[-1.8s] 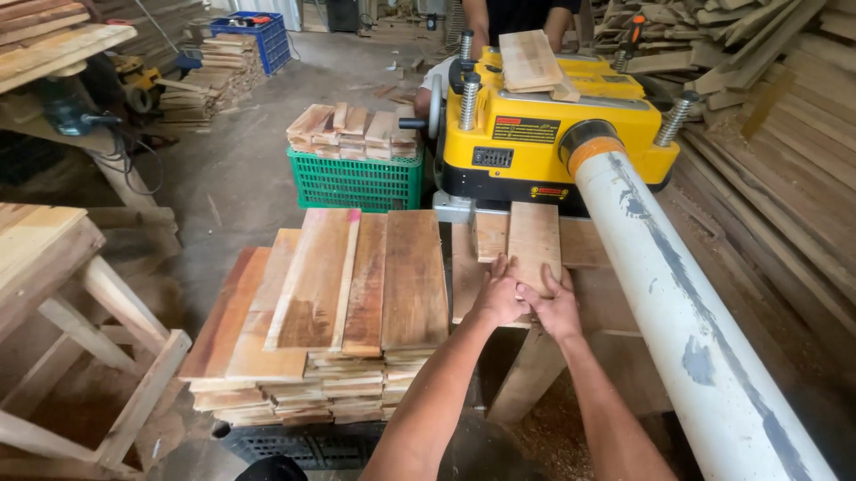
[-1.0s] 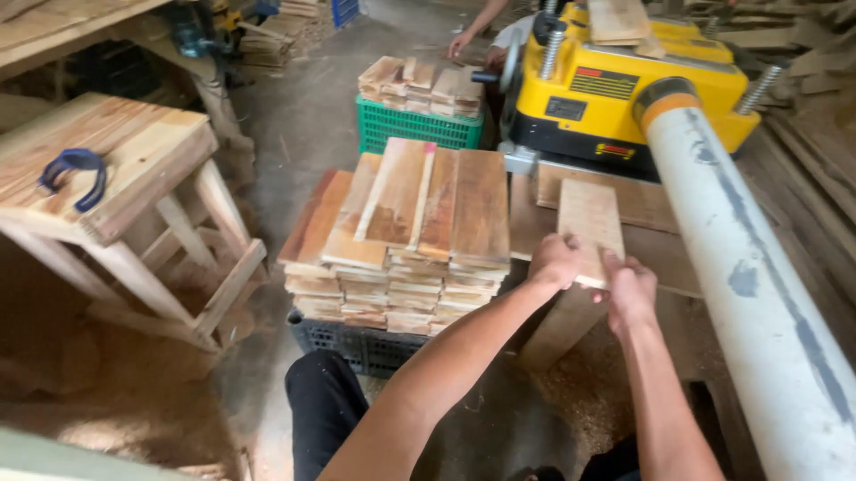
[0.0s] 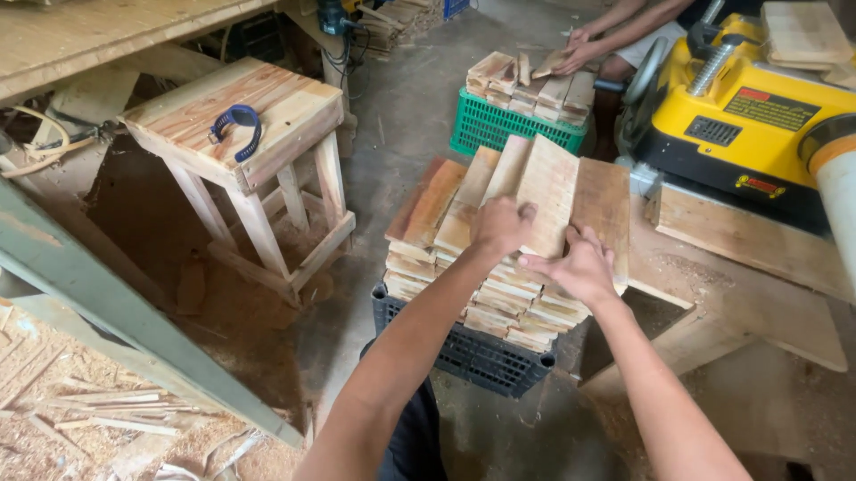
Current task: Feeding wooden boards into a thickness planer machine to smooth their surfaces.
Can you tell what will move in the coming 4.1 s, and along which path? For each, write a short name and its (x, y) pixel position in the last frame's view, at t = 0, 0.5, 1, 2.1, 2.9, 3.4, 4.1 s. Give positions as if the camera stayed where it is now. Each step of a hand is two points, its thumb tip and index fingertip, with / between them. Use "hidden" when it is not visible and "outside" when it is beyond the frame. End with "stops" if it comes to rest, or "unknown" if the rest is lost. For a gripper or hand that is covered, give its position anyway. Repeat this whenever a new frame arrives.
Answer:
pale wide wooden board: (547, 196) (566, 198) (569, 198) (561, 196) stops
left hand: (533, 209)/(523, 220) (551, 214)/(530, 205) (552, 215)/(532, 193) stops
right hand: (519, 263)/(563, 232) (532, 253)/(575, 217) (530, 251)/(570, 216) stops

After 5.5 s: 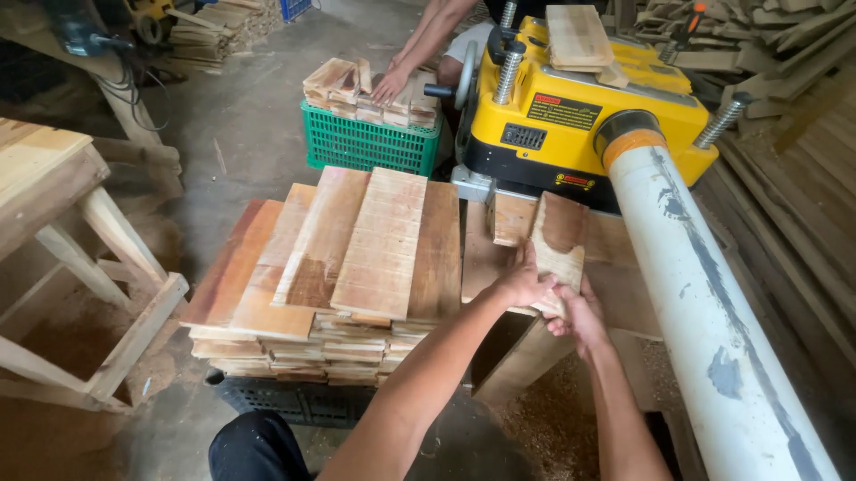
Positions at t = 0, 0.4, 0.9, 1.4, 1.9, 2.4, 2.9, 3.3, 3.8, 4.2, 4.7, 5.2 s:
wooden board with reddish-brown patch: (556, 251) (551, 271) (411, 235) (442, 230) stops
tan wooden board: hidden hidden hidden hidden hidden (558, 201) (558, 201) (558, 201) (571, 198) (567, 204) (559, 228) (529, 238)
left hand: (560, 278)/(529, 243) (552, 279)/(537, 275) (422, 243)/(404, 232) (447, 251)/(427, 231) (444, 265)/(421, 238) (434, 265)/(410, 235) (440, 270)/(416, 236) (553, 260)/(547, 223) (585, 234)/(551, 182) (576, 256)/(559, 194) (561, 305)/(551, 229) (525, 327)/(533, 249)
right hand: (552, 284)/(578, 271) (560, 293)/(585, 282) (406, 268)/(455, 247) (441, 263)/(479, 243) (443, 272)/(476, 244) (437, 271)/(471, 240) (445, 264)/(471, 242) (569, 230)/(605, 229) (568, 205)/(594, 195) (554, 223)/(583, 199) (540, 263)/(574, 236) (528, 278)/(552, 241)

